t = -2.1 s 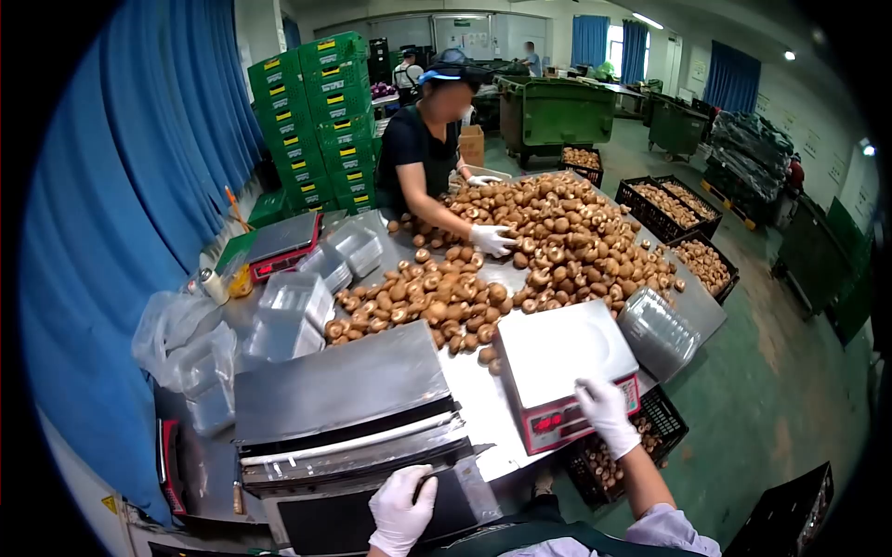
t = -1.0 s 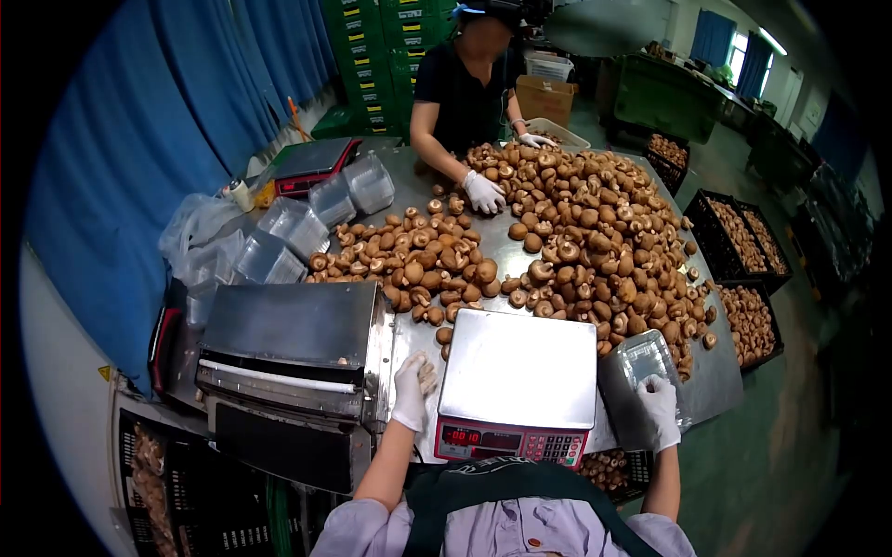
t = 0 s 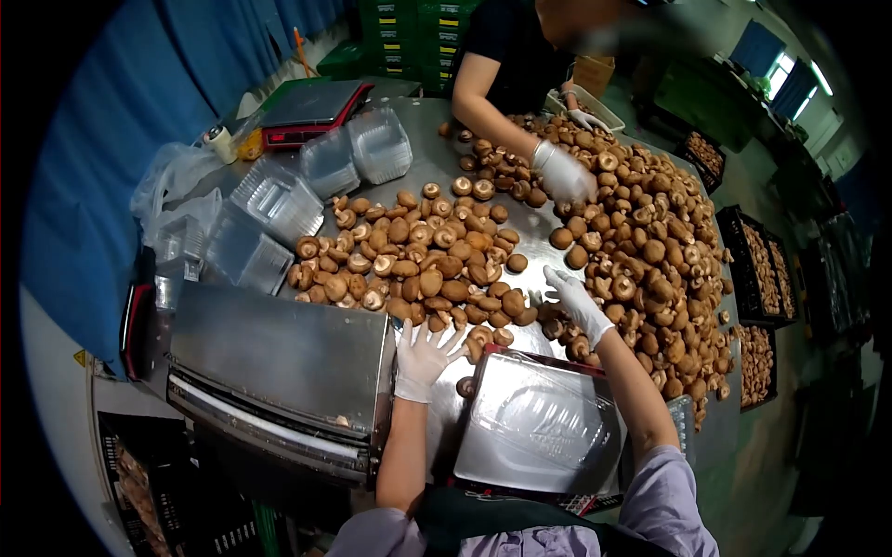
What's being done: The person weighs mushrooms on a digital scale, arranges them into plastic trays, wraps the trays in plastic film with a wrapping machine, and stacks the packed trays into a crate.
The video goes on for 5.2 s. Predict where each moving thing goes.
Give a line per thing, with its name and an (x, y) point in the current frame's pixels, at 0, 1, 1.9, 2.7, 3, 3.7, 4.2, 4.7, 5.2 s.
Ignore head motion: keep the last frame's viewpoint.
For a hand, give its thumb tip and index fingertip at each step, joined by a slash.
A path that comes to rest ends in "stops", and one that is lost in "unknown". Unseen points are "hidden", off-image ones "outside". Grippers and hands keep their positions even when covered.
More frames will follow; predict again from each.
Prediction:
bunch of brown mushrooms: (460, 299) (456, 298) (554, 393) (558, 432) stops
round brown mushroom: hidden hidden hidden (537, 484) (536, 481) (494, 458) hidden hidden hidden
oval brown mushroom: hidden hidden hidden (546, 458) (546, 458) (546, 458) (546, 458) (513, 418) (483, 373)
left hand: (406, 318)/(433, 312) (418, 287)/(452, 283) (536, 398)/(543, 367) (503, 427)/(500, 408) (534, 498)/(521, 470) (492, 468)/(473, 451) (513, 450)/(519, 423) (517, 442)/(509, 418) (490, 398)/(484, 370)
right hand: (542, 267)/(545, 272) (454, 282)/(466, 261) (568, 419)/(596, 382) (589, 461)/(620, 432) (600, 473)/(629, 450) (613, 469)/(632, 454) (614, 469)/(627, 457) (610, 472)/(622, 460) (607, 468)/(619, 458)

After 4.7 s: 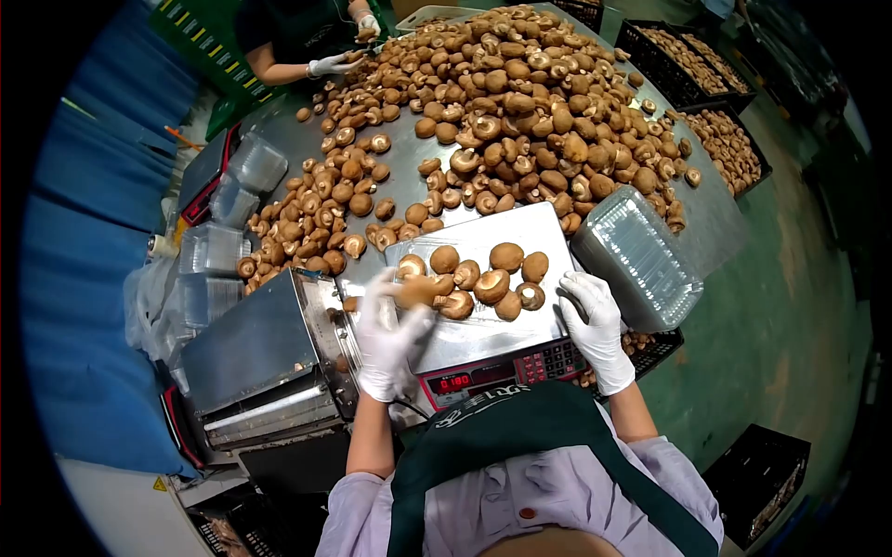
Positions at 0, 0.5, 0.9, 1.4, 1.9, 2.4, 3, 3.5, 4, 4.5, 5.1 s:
bunch of brown mushrooms: (477, 281) (477, 281) (481, 282) (481, 289) (473, 287) (470, 287) (465, 290) (477, 301) stops
round brown mushroom: hidden hidden (360, 317) (360, 317) (360, 317) (360, 317) (360, 317) (360, 317) (360, 317) (360, 317) (358, 299)
oval brown mushroom: (415, 291) (379, 268) (363, 275) stops
small brown mushroom: (374, 345) (374, 345) (374, 345) (374, 345) (374, 345) (374, 345) (374, 345) (372, 343) (371, 341) (408, 317) (474, 273)
brown mushroom with pale stem: (534, 266) (534, 266) (534, 266) (534, 266) (519, 279) (522, 275) (574, 302) hidden hidden hidden hidden
left hand: (420, 309)/(398, 290) (383, 283)/(365, 263) (486, 308)/(474, 267) (474, 304)/(470, 281) (457, 292)/(449, 266) (460, 306)/(478, 269) (483, 300)/(470, 274) (376, 305)/(368, 295) (382, 351)/(374, 331) (471, 300)/(474, 266) (372, 320)/(368, 307)
right hand: (563, 302)/(565, 282) (556, 300)/(558, 281) (532, 313)/(541, 289) (540, 307)/(539, 295) (532, 281)/(527, 262) (531, 277)/(529, 258) (583, 302)/(583, 285) (628, 362)/(624, 343) (594, 340)/(588, 319) (583, 336)/(578, 320) (585, 336)/(581, 322)

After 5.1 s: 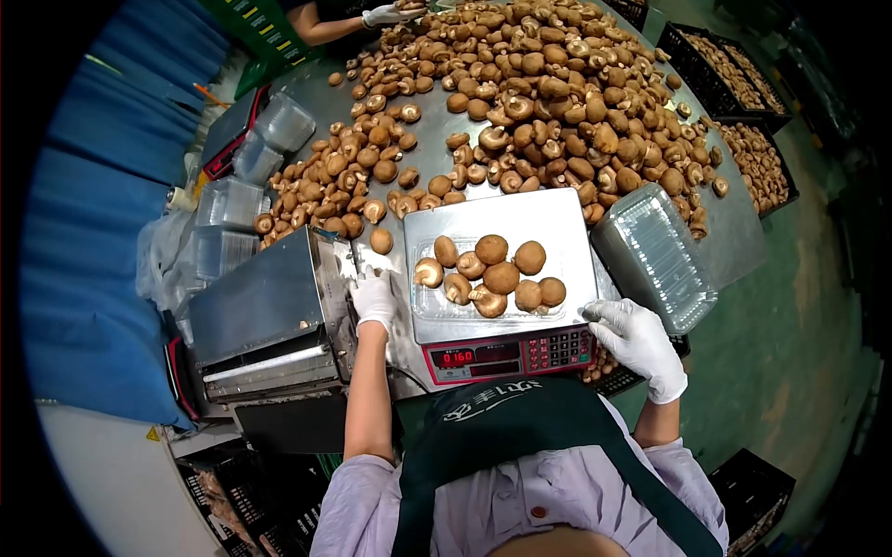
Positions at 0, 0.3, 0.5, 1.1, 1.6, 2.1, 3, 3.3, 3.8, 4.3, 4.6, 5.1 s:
clear plastic tray: (491, 278) (491, 278) (491, 278) (491, 278) (491, 278) (491, 278) (491, 278) (490, 280) (393, 283) (249, 317) (239, 322) (235, 323)
bunch of brown mushrooms: (491, 276) (491, 276) (491, 276) (491, 268) (503, 276) (479, 279) (485, 279) (489, 276) (390, 281) (249, 313) (237, 319) (233, 322)
round brown mushroom: (372, 264) (371, 256) (371, 250) (448, 249) (521, 250) (521, 250) (521, 250) (520, 250) (435, 243) (261, 288) (248, 296) (240, 303)
small brown mushroom: (491, 249) (491, 249) (491, 249) (491, 249) (491, 249) (479, 254) (480, 253) (482, 252) (383, 255) (239, 297) (228, 304) (222, 310)
left hand: (384, 287)/(381, 274) (384, 278)/(378, 264) (382, 259)/(365, 236) (559, 294)/(570, 247) (447, 258)/(428, 222) (456, 276)/(434, 238) (382, 273)/(375, 257) (408, 282)/(402, 268) (322, 292)/(317, 274) (219, 323)/(221, 313) (210, 330)/(209, 316) (223, 383)/(229, 375)
right hand: (595, 327)/(592, 312) (596, 330)/(594, 315) (599, 333)/(598, 314) (603, 342)/(603, 323) (566, 266)/(570, 240) (504, 285)/(494, 254) (608, 254)/(601, 241) (567, 259)/(569, 253) (482, 263)/(488, 252) (282, 293)/(292, 287) (276, 304)/(286, 295) (296, 369)/(291, 353)

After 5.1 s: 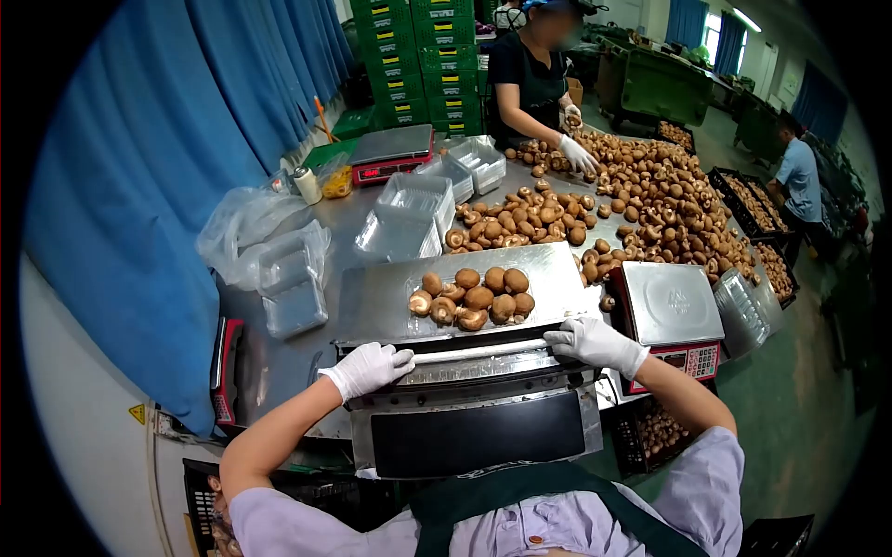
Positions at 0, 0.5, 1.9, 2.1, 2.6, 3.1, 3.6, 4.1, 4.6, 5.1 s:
clear plastic tray: (471, 299) (471, 299) (470, 302) (479, 330) (488, 442) (506, 464) (524, 479) (568, 500) (534, 492) outside
bunch of brown mushrooms: (471, 297) (471, 297) (470, 300) (479, 329) (488, 441) (507, 466) (528, 482) (571, 500) (534, 492) outside
sheet of clear plastic film: (481, 358) (476, 358) (470, 303) (480, 329) (488, 440) (504, 455) (522, 467) (563, 491) (530, 489) outside
left hand: (393, 372)/(408, 365) (392, 374)/(395, 369) (404, 293)/(401, 302) (401, 330)/(402, 335) (415, 445)/(417, 459) (455, 476)/(477, 471) (495, 491)/(516, 484) (508, 498)/(514, 486) (488, 523)/(489, 514) outside
right hand: (560, 350)/(550, 337) (560, 351)/(554, 341) (533, 284)/(542, 293) (556, 313)/(556, 321) (564, 410)/(567, 411) (540, 440)/(532, 441) (553, 403)/(541, 419) (537, 500)/(549, 533) (549, 474)/(539, 477) (494, 472)/(493, 482)

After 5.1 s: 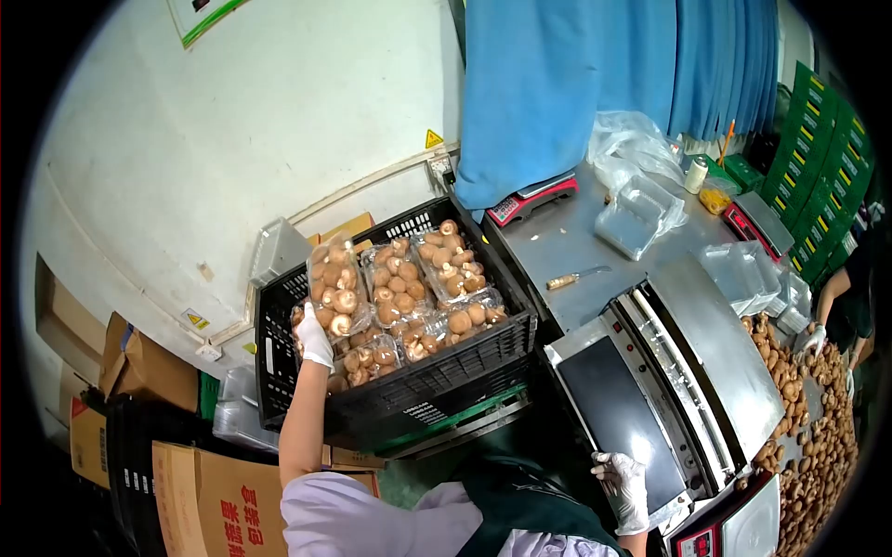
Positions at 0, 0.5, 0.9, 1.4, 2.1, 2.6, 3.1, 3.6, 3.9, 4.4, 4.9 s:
bunch of brown mushrooms: hidden hidden hidden hidden hidden hidden (765, 443) (767, 437) (770, 435) (783, 439) (786, 513)
left hand: (306, 300)/(315, 304) (317, 308)/(318, 306) (521, 315)/(528, 305) (688, 510)/(695, 510) (721, 515)/(720, 517) (730, 472)/(724, 468) (752, 445)/(744, 452) (753, 427)/(760, 438) (769, 412)/(777, 428) (784, 417)/(785, 432) (795, 490)/(795, 500)
right hand: (616, 455)/(600, 460) (593, 451)/(577, 455) (667, 488)/(657, 481) unknown

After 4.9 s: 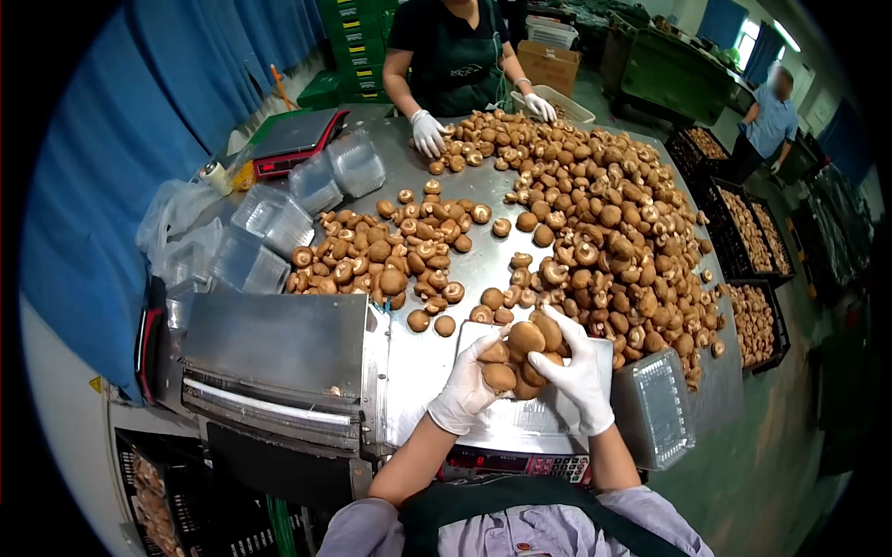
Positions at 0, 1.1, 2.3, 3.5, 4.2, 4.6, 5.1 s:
clear plastic tray: (527, 404) (527, 404) (527, 404) (527, 404) (481, 385) (302, 350) (266, 342)
bunch of brown mushrooms: (519, 356) (527, 384) (537, 393) (527, 391) (477, 384) (297, 350) (260, 339)
left hand: (490, 332)/(519, 326) (458, 361)/(453, 338) (525, 414)/(543, 384) (425, 361)/(425, 351) (398, 377)/(397, 368) (241, 344)/(246, 340) (220, 337)/(227, 332)
right hand: (532, 357)/(548, 311) (585, 400)/(611, 367) (562, 415)/(563, 406) (631, 406)/(633, 391) (556, 402)/(559, 403) (360, 361)/(372, 367) (164, 407)/(166, 399)

